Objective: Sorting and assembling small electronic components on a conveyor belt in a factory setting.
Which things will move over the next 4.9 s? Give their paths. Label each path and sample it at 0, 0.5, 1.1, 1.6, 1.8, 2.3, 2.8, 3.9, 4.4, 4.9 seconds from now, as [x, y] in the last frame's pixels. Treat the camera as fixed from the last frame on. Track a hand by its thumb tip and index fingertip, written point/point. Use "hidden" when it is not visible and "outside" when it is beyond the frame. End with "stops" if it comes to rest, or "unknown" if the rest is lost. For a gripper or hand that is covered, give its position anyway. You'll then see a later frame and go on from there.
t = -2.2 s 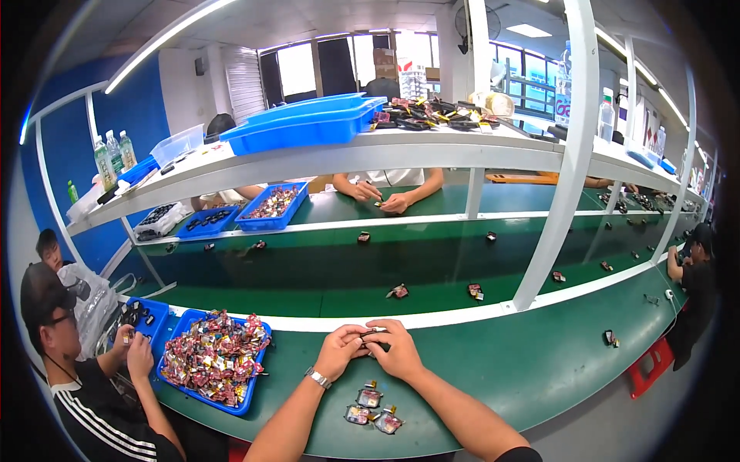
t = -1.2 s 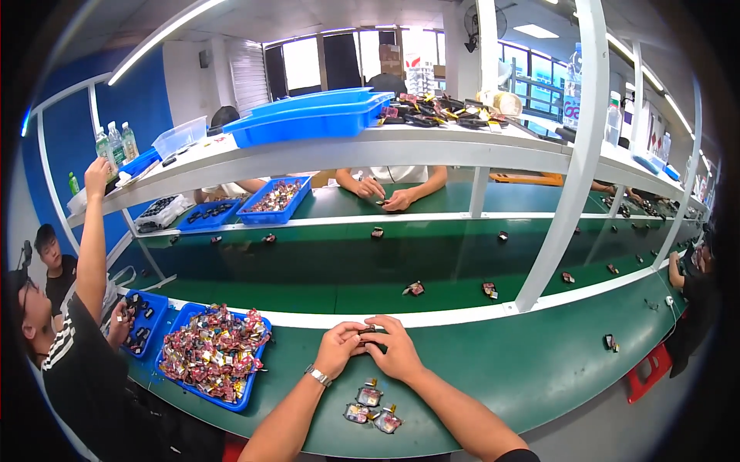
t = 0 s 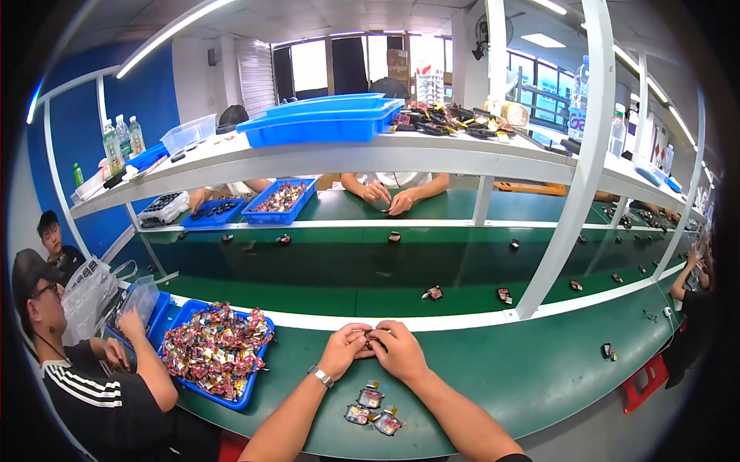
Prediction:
small black module with red circuit board: [370, 340] [374, 341] [393, 315] [398, 308] stops
small black module with red circuit board: [434, 293] [434, 293] [434, 293] [434, 293] [442, 292] [351, 368] [354, 366] [365, 360] [371, 361] [378, 354]
right hand: [373, 342]/[373, 335] [375, 341]/[377, 335] [396, 310]/[398, 305] [465, 295]/[473, 282] [457, 298]/[469, 285] [391, 354]/[386, 327] [386, 350]/[379, 338] [382, 357]/[381, 350] [380, 355]/[379, 350] [377, 352]/[375, 347]

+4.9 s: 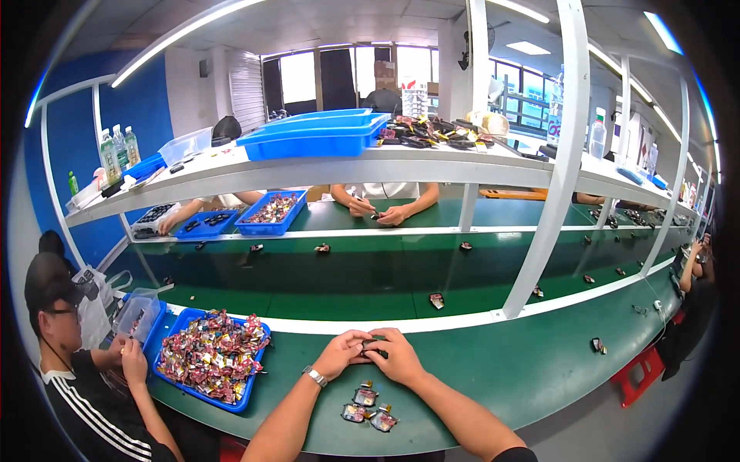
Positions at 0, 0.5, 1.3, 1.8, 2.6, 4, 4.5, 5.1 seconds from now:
small black module with red circuit board: [371, 345] [372, 344] [372, 344] [367, 341] [366, 346] [442, 303] [454, 300] [454, 300]
small black module with silver battery: [365, 396] [365, 396] [365, 396] [365, 396] [365, 396] [365, 396] [365, 396] [389, 354]
right hand: [370, 354]/[369, 349] [369, 354]/[367, 346] [369, 352]/[365, 344] [369, 351]/[366, 342] [370, 350]/[370, 343] [449, 301]/[451, 300] [377, 385]/[370, 376] [387, 348]/[390, 344]

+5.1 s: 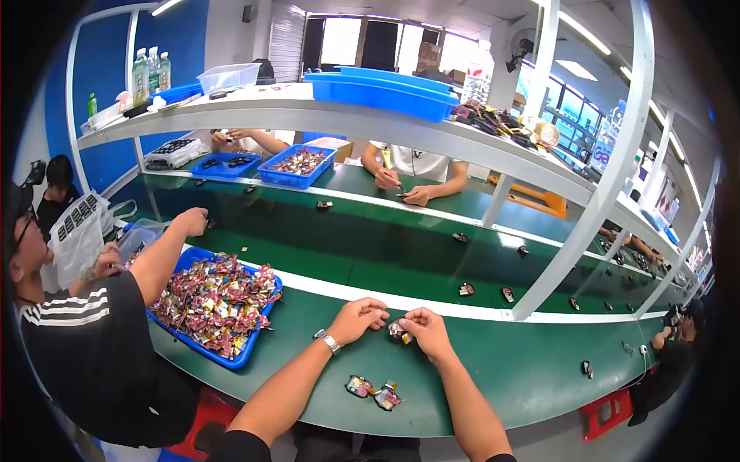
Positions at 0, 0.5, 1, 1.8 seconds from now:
small black module with silver battery: [400, 330] [390, 327] stops
right hand: [399, 324]/[402, 321] [393, 324]/[400, 316] [390, 334]/[389, 326] [387, 331]/[386, 325]

